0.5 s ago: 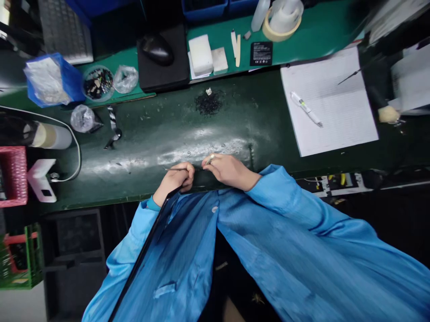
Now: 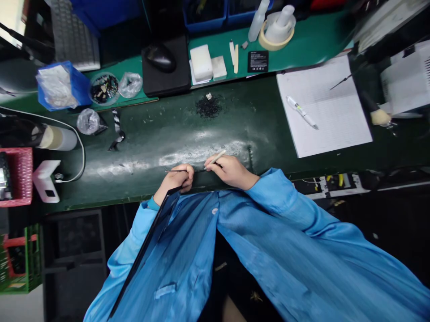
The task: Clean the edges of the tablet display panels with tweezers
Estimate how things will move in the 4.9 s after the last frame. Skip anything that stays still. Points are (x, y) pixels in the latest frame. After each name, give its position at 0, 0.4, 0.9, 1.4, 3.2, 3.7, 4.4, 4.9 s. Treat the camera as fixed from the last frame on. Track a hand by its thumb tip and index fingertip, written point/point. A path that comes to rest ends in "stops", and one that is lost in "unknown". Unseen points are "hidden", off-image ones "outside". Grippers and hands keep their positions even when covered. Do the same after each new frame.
tablet display panel: (146, 248) (146, 244) (122, 191) (113, 198) hidden hidden (130, 209) (148, 212)
flat wooden stick: (216, 158) (212, 162) (222, 131) (214, 123) (260, 100) stops
metal tweezers: (183, 171) (183, 170) (181, 149) (160, 153) hidden hidden (161, 153) (188, 146)
left hand: (191, 177)/(189, 177) (193, 176)/(189, 177) (182, 155)/(174, 153) (160, 152)/(153, 157) unknown
right hand: (208, 165)/(205, 169) (204, 169)/(201, 173) (217, 141)/(214, 145) (205, 135)/(209, 143) unknown

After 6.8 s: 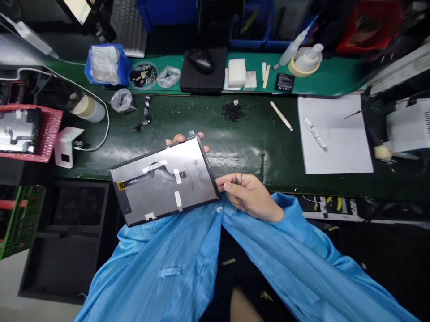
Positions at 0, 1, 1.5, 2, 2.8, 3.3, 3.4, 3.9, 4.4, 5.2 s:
tablet display panel: (165, 182) (165, 143) (171, 133) (169, 141) (172, 144) (171, 145) (170, 145) (167, 145) (166, 143) (169, 137)
metal tweezers: (238, 181) (229, 132) (225, 120) (222, 122) (224, 123) (225, 126) (225, 126) (224, 126) (224, 127) (227, 124)
left hand: (167, 138)/(181, 143) (176, 99)/(203, 102) unknown
right hand: (223, 183)/(214, 185) (215, 140)/(220, 142) (218, 131)/(217, 127) (212, 129)/(214, 131) (214, 132)/(213, 133) (215, 134)/(214, 133) (215, 135)/(215, 134) (214, 134)/(213, 134) (214, 135)/(214, 135) (218, 135)/(213, 134)

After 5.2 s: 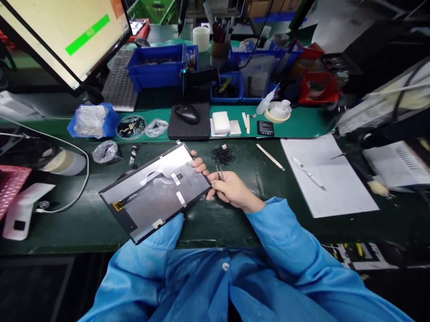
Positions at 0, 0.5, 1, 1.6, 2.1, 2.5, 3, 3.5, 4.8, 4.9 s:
left hand: (179, 152)/(189, 147) (179, 151)/(195, 148) (182, 152)/(195, 154) (184, 154)/(197, 153) (186, 154)/(197, 152) (187, 154)/(198, 153) (177, 152)/(197, 151) (174, 154)/(194, 151) (171, 153)/(194, 152) (165, 153)/(194, 153)

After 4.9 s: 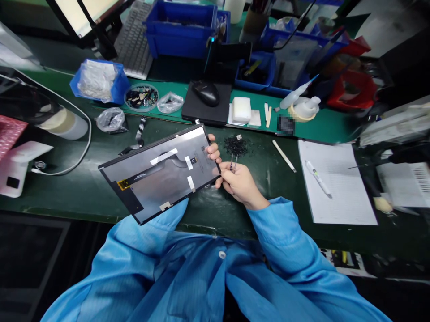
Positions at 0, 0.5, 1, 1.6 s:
left hand: (179, 130)/(209, 137) (189, 133)/(209, 135) (186, 134)/(209, 136) (183, 133)/(208, 135)

